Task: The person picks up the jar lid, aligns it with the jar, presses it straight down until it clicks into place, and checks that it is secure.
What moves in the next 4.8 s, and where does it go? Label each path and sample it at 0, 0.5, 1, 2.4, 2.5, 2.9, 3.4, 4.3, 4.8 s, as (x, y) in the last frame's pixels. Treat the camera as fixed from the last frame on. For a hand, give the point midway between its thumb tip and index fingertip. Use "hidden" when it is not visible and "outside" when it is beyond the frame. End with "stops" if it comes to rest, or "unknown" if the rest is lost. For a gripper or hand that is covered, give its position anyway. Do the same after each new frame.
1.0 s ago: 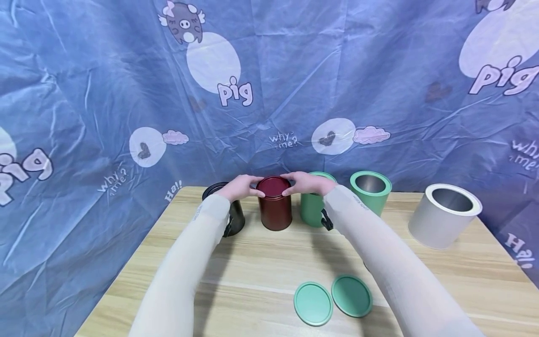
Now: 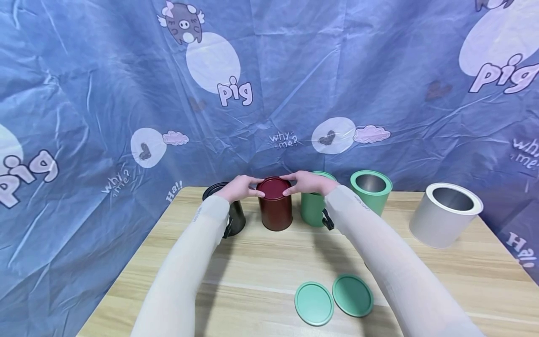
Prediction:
left hand: (270, 189) (270, 189) (270, 189) (270, 189) (271, 188) (274, 185) (280, 191) (290, 215) (303, 242)
right hand: (286, 186) (286, 186) (286, 186) (286, 186) (286, 186) (288, 184) (296, 187) (313, 215) (325, 239)

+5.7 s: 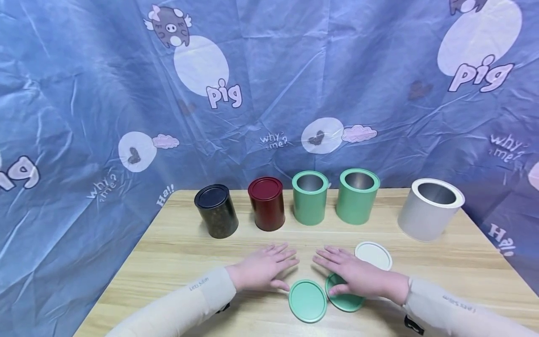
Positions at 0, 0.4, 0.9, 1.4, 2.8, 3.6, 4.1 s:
left hand: (300, 278) (300, 288) (303, 300) (304, 301) (304, 301) (304, 298) (304, 295)
right hand: (327, 281) (324, 292) (324, 303) (323, 302) (322, 303) (322, 300) (322, 295)

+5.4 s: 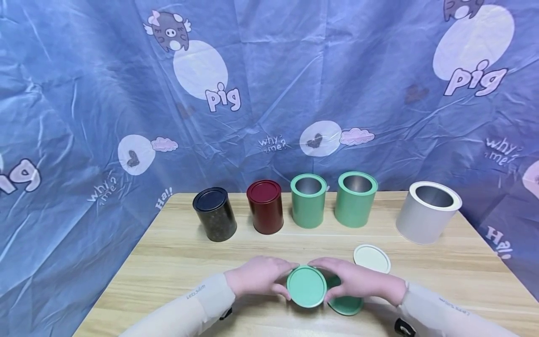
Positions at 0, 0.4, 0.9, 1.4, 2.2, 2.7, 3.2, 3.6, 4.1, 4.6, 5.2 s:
mint green jar lid: (307, 286) (308, 279) (309, 271) (312, 256) (314, 239) (314, 223) (311, 206) (310, 198) (310, 191) (310, 187) (309, 182)
left hand: (302, 286) (302, 279) (301, 269) (305, 255) (306, 237) (307, 223) (305, 206) (305, 197) unknown
right hand: (321, 285) (322, 278) (323, 270) (328, 254) (330, 237) (333, 222) (331, 204) (329, 196) (328, 188) (327, 184) (325, 179)

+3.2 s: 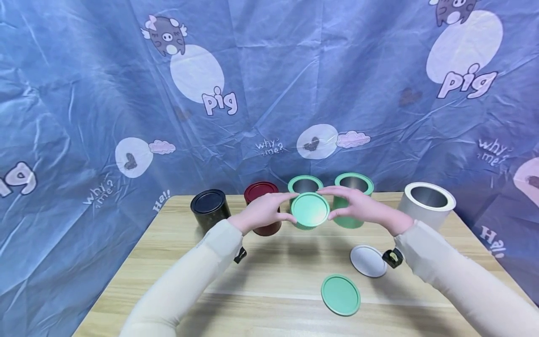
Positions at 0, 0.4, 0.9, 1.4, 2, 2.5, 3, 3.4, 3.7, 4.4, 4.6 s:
mint green jar lid: (310, 210) (308, 201) (308, 194) (308, 190) (307, 185) stops
right hand: (329, 207) (327, 199) (326, 191) (325, 187) (322, 182) (320, 182) (321, 182) (321, 182) (321, 182) stops

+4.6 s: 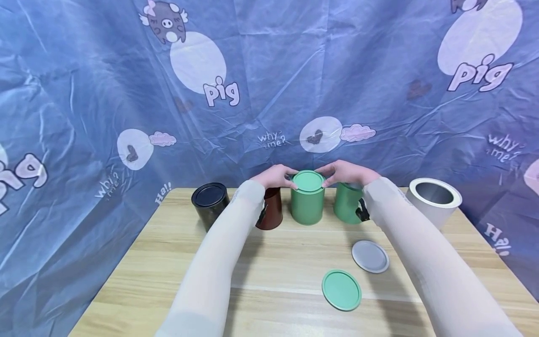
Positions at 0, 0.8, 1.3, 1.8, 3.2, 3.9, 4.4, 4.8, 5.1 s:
left hand: (304, 181) (304, 181) (303, 181) (303, 181) (303, 180) (310, 193) unknown
right hand: (323, 180) (322, 179) (323, 180) (322, 179) (323, 179) (331, 187) (345, 205) (352, 222) (357, 236)

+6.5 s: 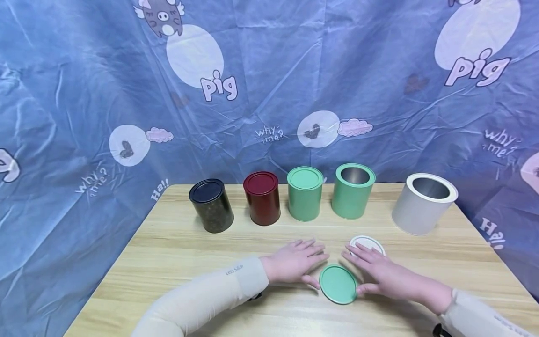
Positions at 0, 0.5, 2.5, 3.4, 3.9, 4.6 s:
right hand: (356, 275) (356, 284) (353, 286) (352, 286) (352, 286) (354, 282)

